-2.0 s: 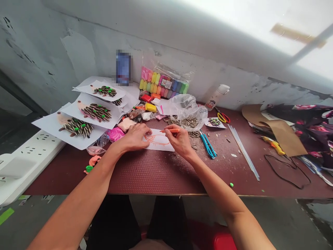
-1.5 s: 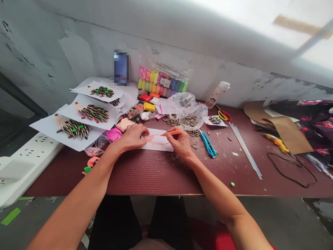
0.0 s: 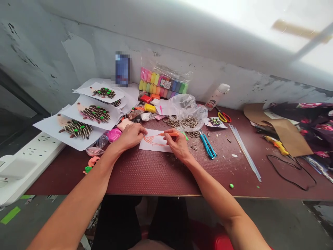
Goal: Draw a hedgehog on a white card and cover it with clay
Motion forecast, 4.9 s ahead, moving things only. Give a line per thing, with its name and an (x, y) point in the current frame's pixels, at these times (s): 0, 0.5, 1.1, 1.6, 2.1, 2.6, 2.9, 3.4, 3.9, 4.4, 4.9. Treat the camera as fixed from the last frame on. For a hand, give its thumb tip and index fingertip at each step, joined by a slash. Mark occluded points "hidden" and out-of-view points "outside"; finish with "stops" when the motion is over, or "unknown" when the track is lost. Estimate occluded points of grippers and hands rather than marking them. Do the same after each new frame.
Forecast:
orange marker pen: (170, 134) (168, 136) (166, 137) stops
left hand: (141, 133)/(147, 134) (143, 135)/(146, 134) (144, 135)/(146, 135) (146, 138)/(147, 134) stops
right hand: (164, 132)/(162, 135) (163, 134)/(162, 138) (160, 136)/(159, 138) (159, 136)/(158, 138) (160, 136)/(159, 138) (161, 136)/(159, 138) (161, 135)/(160, 138) (161, 136)/(161, 140) (159, 137)/(158, 140) (159, 138)/(158, 141) (161, 136)/(160, 140)

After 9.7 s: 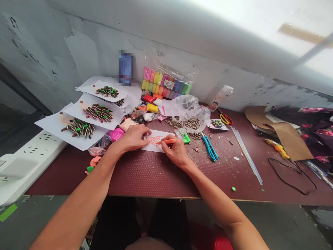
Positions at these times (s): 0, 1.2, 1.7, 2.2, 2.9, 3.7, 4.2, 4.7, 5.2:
orange marker pen: (167, 142) (169, 140) (169, 140) (170, 140) (166, 143) (166, 142) (167, 142) (171, 139) (172, 137)
right hand: (162, 141)/(161, 145) (164, 140)/(164, 144) (164, 140)/(164, 145) (165, 140)/(163, 144) (160, 142)/(160, 146) (161, 142)/(160, 146) (162, 142)/(162, 146) (167, 139)/(165, 144) (168, 136)/(166, 140)

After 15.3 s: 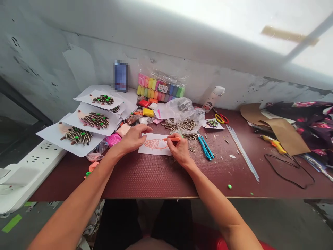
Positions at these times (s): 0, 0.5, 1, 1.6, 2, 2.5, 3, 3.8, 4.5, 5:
left hand: (145, 136)/(152, 132) (151, 142)/(154, 136) (151, 147)/(156, 140) stops

